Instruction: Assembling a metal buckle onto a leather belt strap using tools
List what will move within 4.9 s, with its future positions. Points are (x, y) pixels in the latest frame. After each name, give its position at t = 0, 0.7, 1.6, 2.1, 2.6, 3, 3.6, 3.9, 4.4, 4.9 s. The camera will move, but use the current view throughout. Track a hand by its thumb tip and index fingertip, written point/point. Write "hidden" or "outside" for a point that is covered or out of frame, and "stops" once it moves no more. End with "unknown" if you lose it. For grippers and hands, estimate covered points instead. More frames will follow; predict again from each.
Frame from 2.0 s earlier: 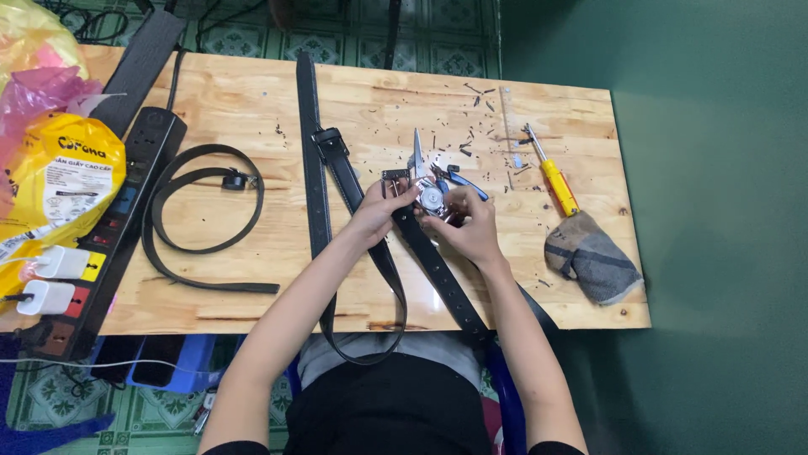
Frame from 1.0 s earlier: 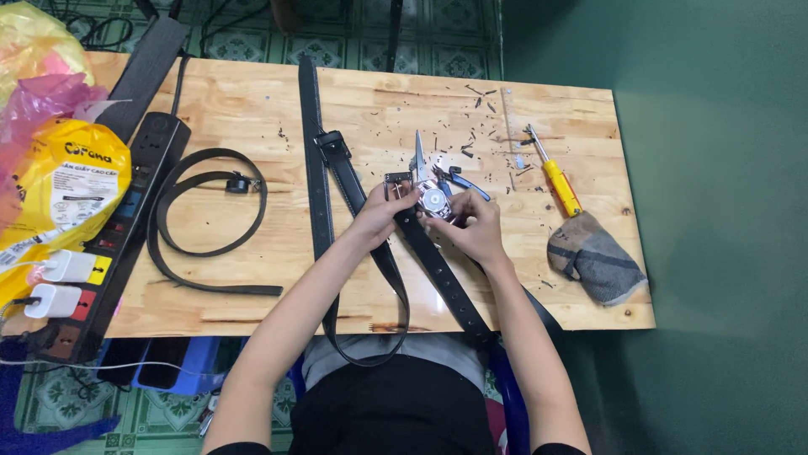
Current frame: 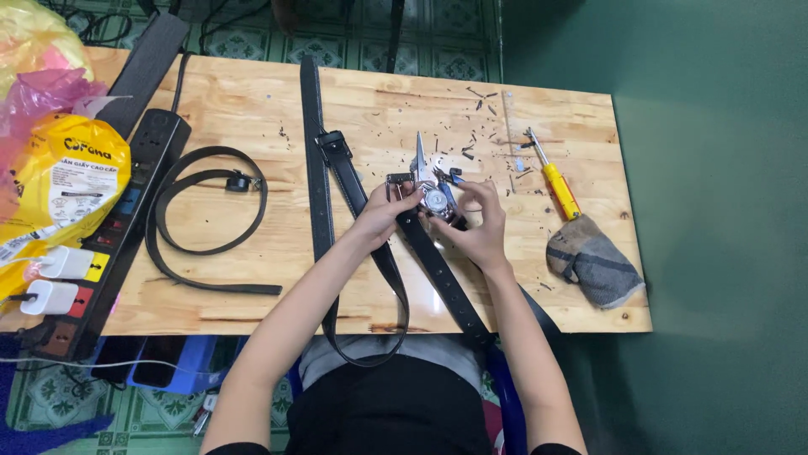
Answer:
right hand: (433, 216)/(460, 186) (426, 215)/(454, 171) (431, 212)/(459, 174) (431, 210)/(451, 183) (426, 215)/(437, 191) (428, 213)/(447, 191) (430, 212)/(456, 216) (424, 214)/(435, 190) (429, 213)/(451, 210) (426, 215)/(433, 194)

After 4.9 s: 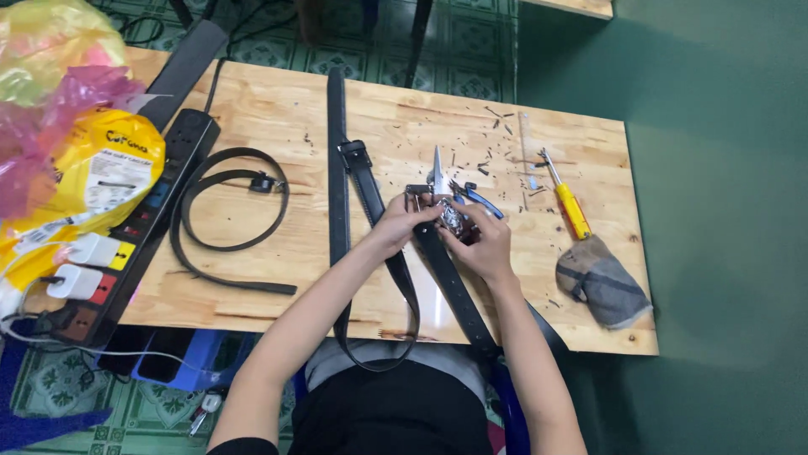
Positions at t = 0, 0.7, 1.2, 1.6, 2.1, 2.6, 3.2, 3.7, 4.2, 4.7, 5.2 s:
right hand: (442, 227)/(451, 207) (441, 226)/(463, 214) (443, 223)/(460, 217) (445, 228)/(459, 212) (443, 227)/(459, 205) (444, 226)/(465, 211) (443, 226)/(470, 196) (448, 227)/(476, 244) (446, 225)/(471, 237) (444, 222)/(458, 213) (442, 223)/(454, 202)

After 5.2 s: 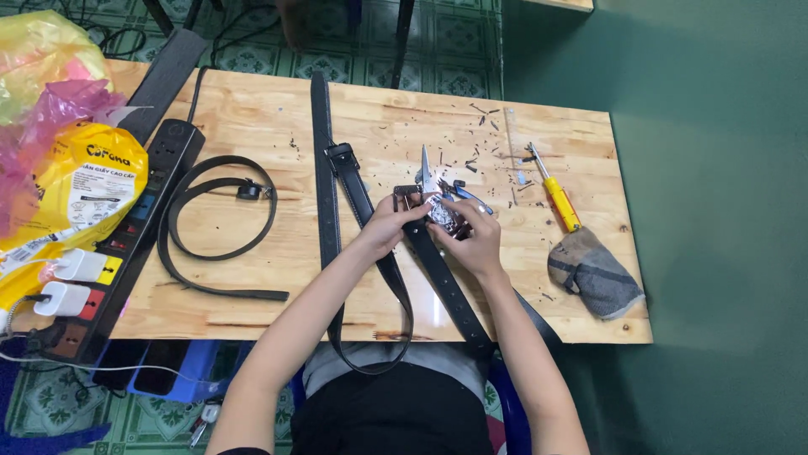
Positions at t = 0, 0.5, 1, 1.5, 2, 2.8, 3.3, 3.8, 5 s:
black belt with ornate silver plate buckle: (441, 212) (441, 213) (441, 213) (441, 210) (444, 209) (611, 173) hidden hidden (592, 193)
wide black perforated belt with silver pin buckle: (431, 260) (430, 261) (430, 261) (431, 261) (430, 261) (431, 257) (445, 255) (442, 235) (440, 256)
left hand: (433, 206)/(420, 199) (431, 206)/(419, 199) (432, 204)/(420, 199) (433, 206)/(421, 199) (434, 204)/(421, 197) (422, 192)/(423, 193) (443, 226)/(448, 207) (439, 216)/(441, 183) (433, 219)/(406, 174)
right hand: (432, 221)/(442, 200) (432, 220)/(446, 204) (434, 223)/(446, 203) (434, 222)/(459, 189) (437, 219)/(469, 236) (599, 173)/(614, 171) unknown

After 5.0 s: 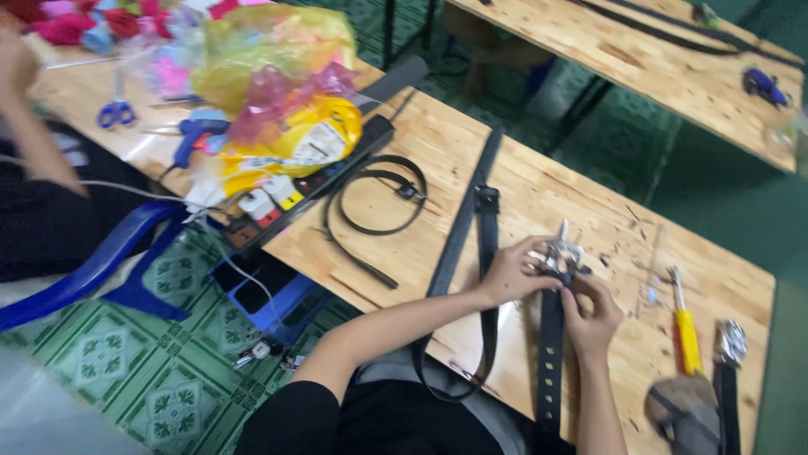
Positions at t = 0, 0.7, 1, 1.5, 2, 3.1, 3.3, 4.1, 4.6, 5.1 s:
wide black perforated belt with silver pin buckle: (552, 322) (554, 315) (559, 314) (555, 318) (558, 333) (563, 340) (564, 339) (567, 326) stops
left hand: (562, 287)/(555, 237) (558, 269)/(553, 224) (552, 265)/(548, 223) (551, 259)/(552, 230) (554, 279)/(551, 269) (557, 276)/(554, 265) (558, 275)/(557, 264) (559, 274)/(561, 260) (561, 275)/(568, 240) (555, 275)/(564, 240)
right hand: (566, 289)/(579, 276) (558, 288)/(577, 261) (563, 287)/(579, 260) (561, 291)/(577, 262) (546, 284)/(570, 270) (553, 283)/(568, 272) (556, 284)/(572, 277) (568, 285)/(581, 274) (566, 280)/(567, 277) (568, 278)/(565, 275)

